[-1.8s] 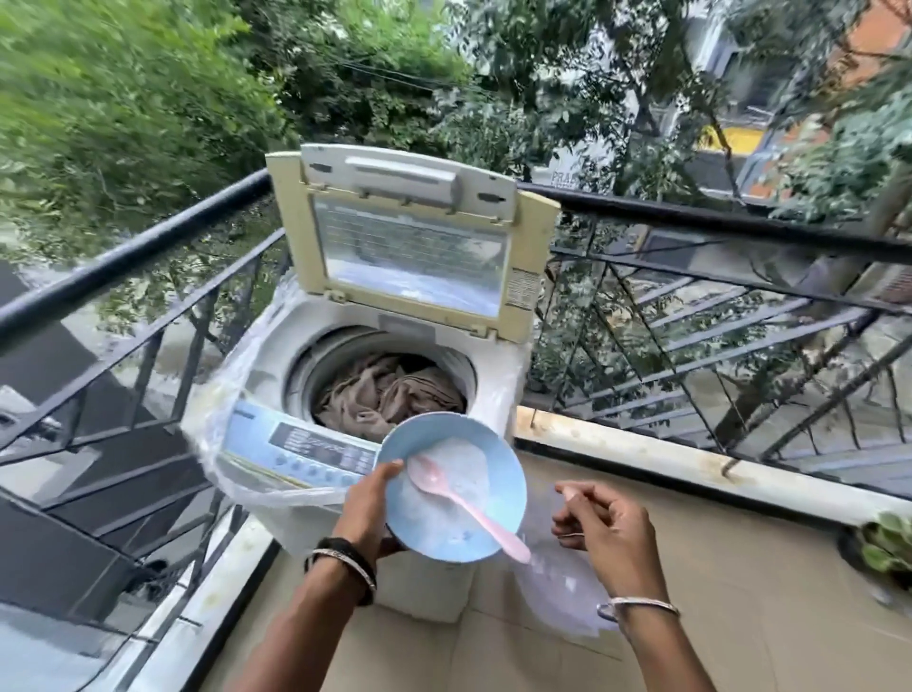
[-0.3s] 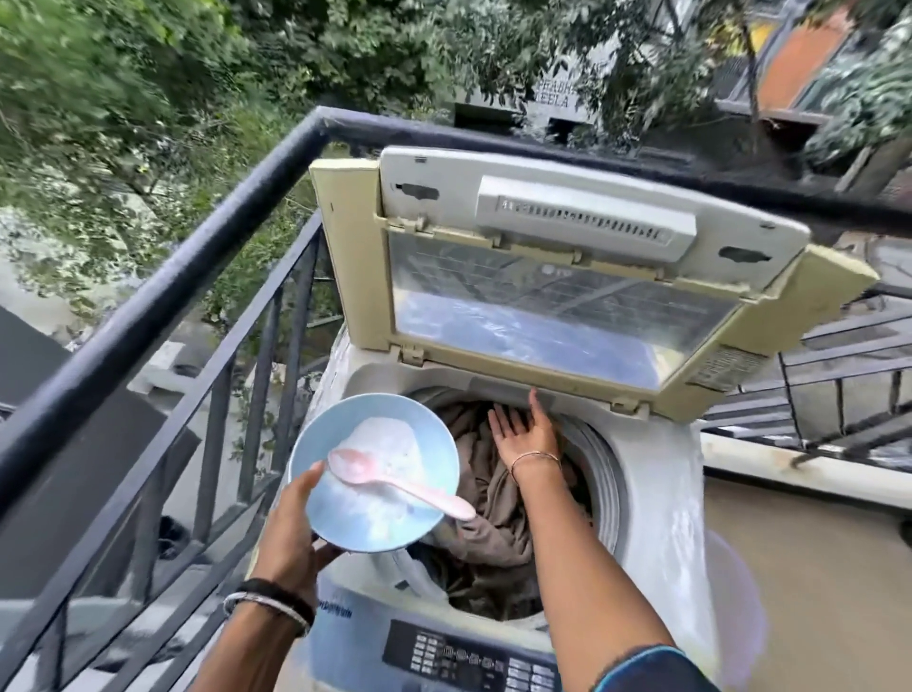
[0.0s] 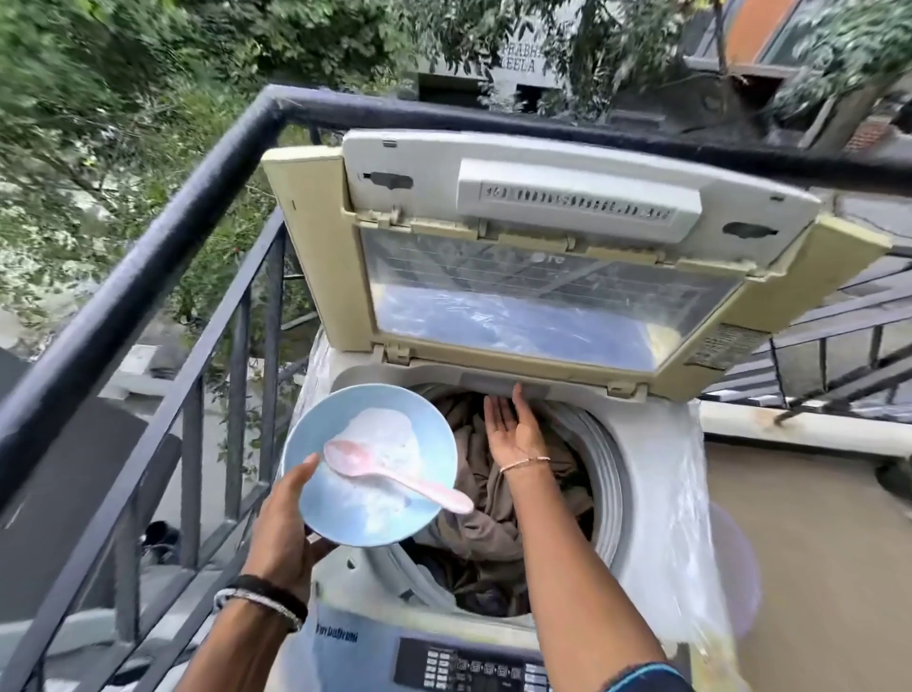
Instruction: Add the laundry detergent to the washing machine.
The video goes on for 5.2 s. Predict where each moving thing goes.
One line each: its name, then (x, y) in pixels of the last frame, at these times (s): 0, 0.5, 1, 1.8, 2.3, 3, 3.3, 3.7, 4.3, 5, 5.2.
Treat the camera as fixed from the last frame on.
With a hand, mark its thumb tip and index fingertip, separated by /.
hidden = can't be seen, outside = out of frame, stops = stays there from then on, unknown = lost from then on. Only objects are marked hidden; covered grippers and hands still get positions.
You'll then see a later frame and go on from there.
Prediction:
light blue detergent bowl: (369, 465) (373, 446) (383, 450) (439, 455) (434, 461) (439, 452) (442, 439) (447, 458) stops
pink plastic spoon: (396, 477) (399, 458) (408, 464) (471, 444) (522, 456) (514, 435) (537, 427) (564, 407) (547, 387) (553, 393) (552, 406)
left hand: (317, 457)/(330, 457) (327, 437)/(339, 434) (333, 442)/(346, 442) (389, 429)/(396, 432) (382, 433)/(390, 442) (392, 420)/(397, 437) (393, 406)/(400, 421) (402, 431)/(405, 444) (392, 435)/(399, 443) stops
right hand: (508, 390)/(501, 389) (499, 411)/(505, 410) (489, 431)/(495, 429) (491, 454)/(497, 438) (533, 453)/(526, 448) (529, 435)/(524, 426) (556, 430)/(552, 419) (580, 409)/(577, 400) (558, 387)/(552, 380) (564, 404)/(559, 390) (570, 417)/(563, 405)

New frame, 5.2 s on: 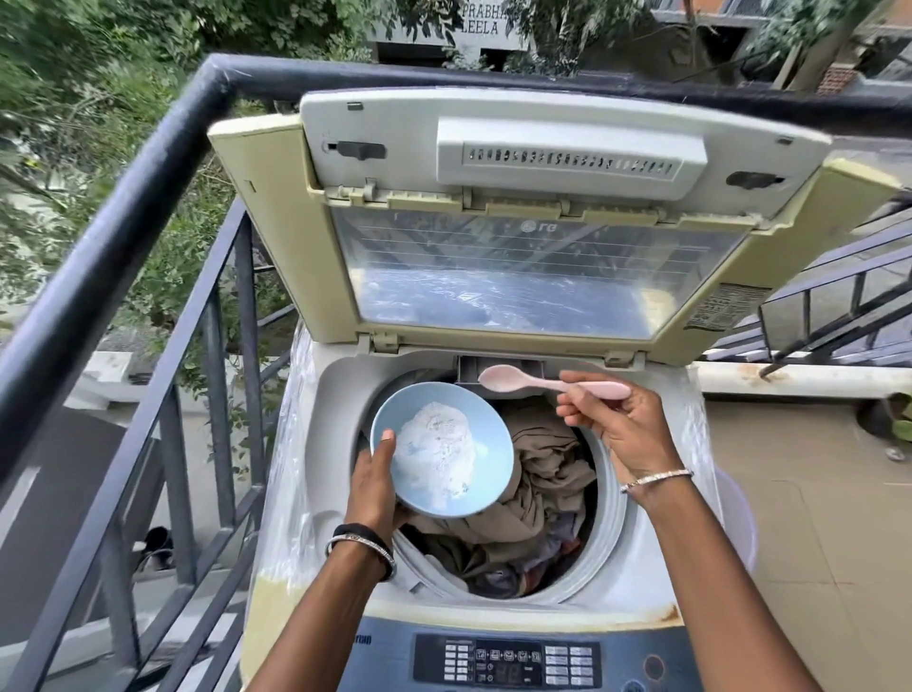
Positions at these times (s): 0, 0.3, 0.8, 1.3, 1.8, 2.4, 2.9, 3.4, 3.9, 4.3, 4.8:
light blue detergent bowl: (442, 449) (451, 459) (454, 470) (450, 452) (441, 456) (440, 452) (446, 455) stops
pink plastic spoon: (551, 384) (522, 427) (515, 444) (544, 429) (560, 381) (553, 360) (558, 364) (559, 366) (575, 376) (558, 376) (556, 376)
left hand: (389, 430)/(397, 436) (401, 425)/(399, 433) (413, 429)/(416, 451) (397, 429)/(407, 437) (389, 432)/(400, 440) (387, 428)/(399, 436) (394, 431)/(406, 438) (397, 436)/(407, 445) stops
right hand: (571, 393)/(563, 381) (534, 425)/(528, 418) (530, 444)/(523, 437) (566, 433)/(558, 421) (578, 381)/(575, 376) (561, 351)/(558, 348) (568, 345)/(567, 355) (575, 347)/(571, 361) (593, 367)/(588, 370) (570, 382)/(561, 372) (568, 389)/(561, 374)

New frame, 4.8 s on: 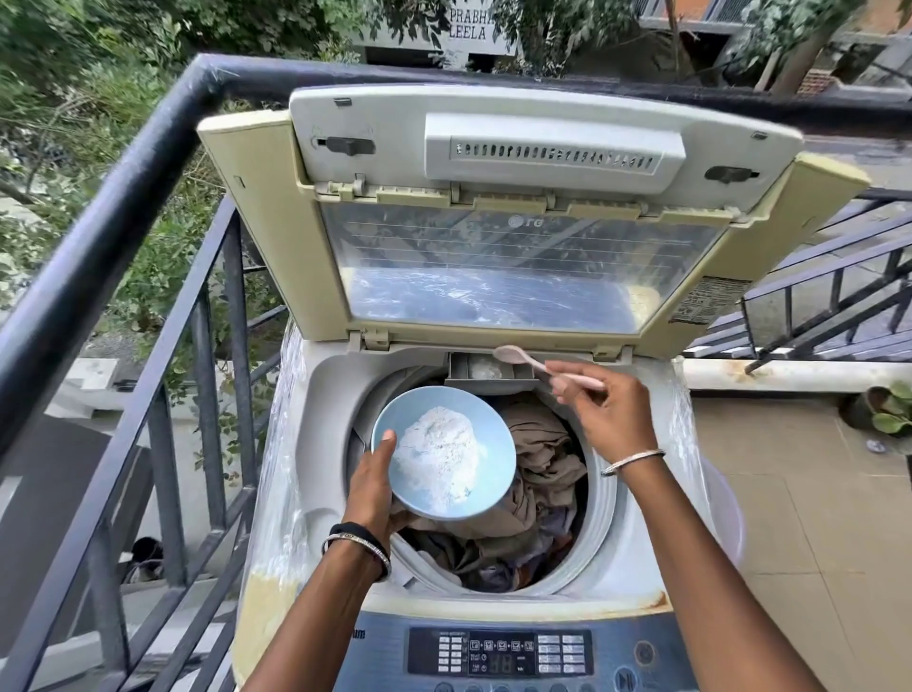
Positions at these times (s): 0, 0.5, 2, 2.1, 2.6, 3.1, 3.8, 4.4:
light blue detergent bowl: (443, 452) (453, 481) (338, 430) (339, 428) (343, 456) (553, 599) outside outside
pink plastic spoon: (546, 370) (503, 475) (376, 437) (377, 434) (386, 458) (582, 589) outside outside
left hand: (391, 431)/(403, 441) (399, 447)/(422, 454) (286, 419)/(314, 419) (287, 414)/(318, 414) (284, 427)/(318, 427) (462, 506)/(486, 509) outside (883, 663)/(893, 680)
right hand: (557, 382)/(550, 367) (528, 467)/(535, 458) (471, 364)/(479, 353) (469, 366)/(477, 355) (496, 373)/(482, 373) (683, 518)/(601, 517) outside outside

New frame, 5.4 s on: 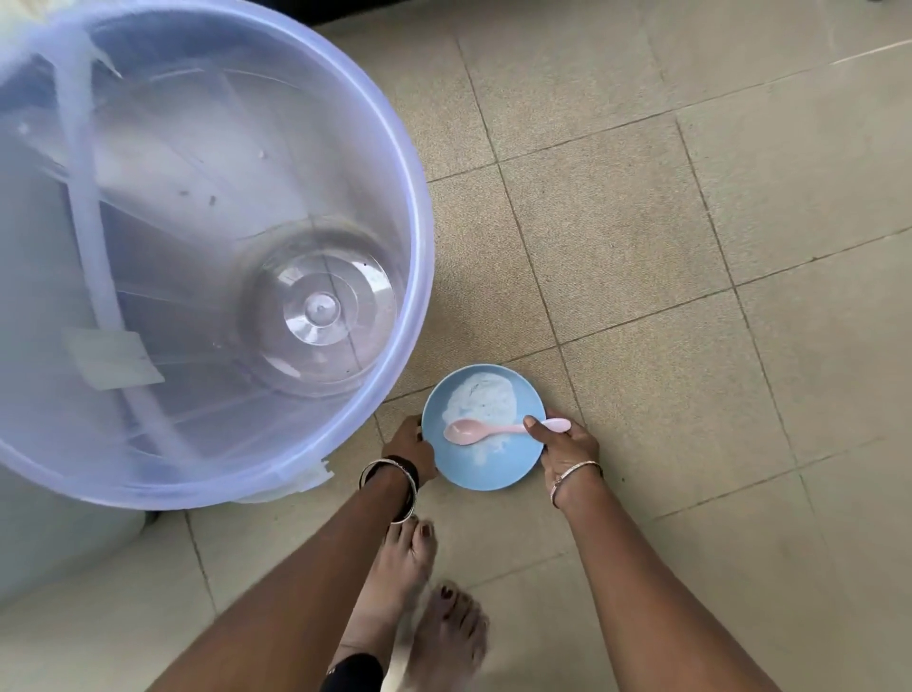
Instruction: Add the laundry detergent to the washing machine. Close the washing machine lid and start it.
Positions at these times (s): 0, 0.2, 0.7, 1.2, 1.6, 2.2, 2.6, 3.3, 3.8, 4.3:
left hand: (435, 452)/(429, 424) (416, 462)/(418, 436) outside unknown
right hand: (521, 427)/(534, 418) (539, 442)/(551, 433) outside unknown

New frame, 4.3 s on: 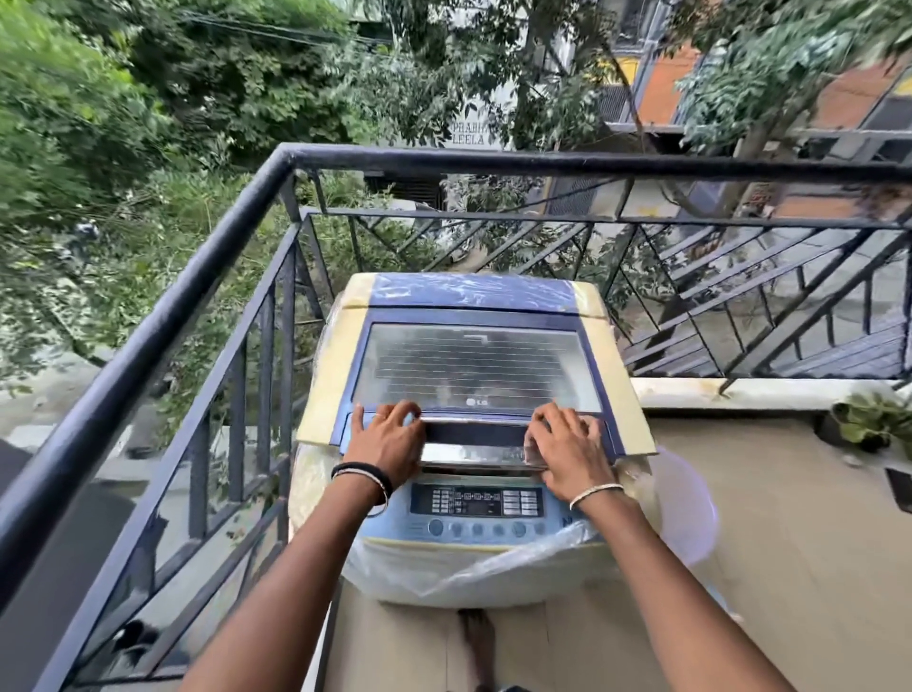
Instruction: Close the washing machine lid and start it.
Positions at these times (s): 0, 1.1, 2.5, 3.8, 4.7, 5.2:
left hand: (417, 449)/(421, 432) (507, 513)/(498, 463) (455, 471)/(446, 454) (437, 470)/(446, 455) (429, 465)/(460, 456) (434, 467)/(462, 458)
right hand: (548, 479)/(531, 443) (634, 546)/(631, 505) (605, 580)/(582, 518) (563, 516)/(549, 503) (509, 474)/(492, 460) (506, 473)/(490, 459)

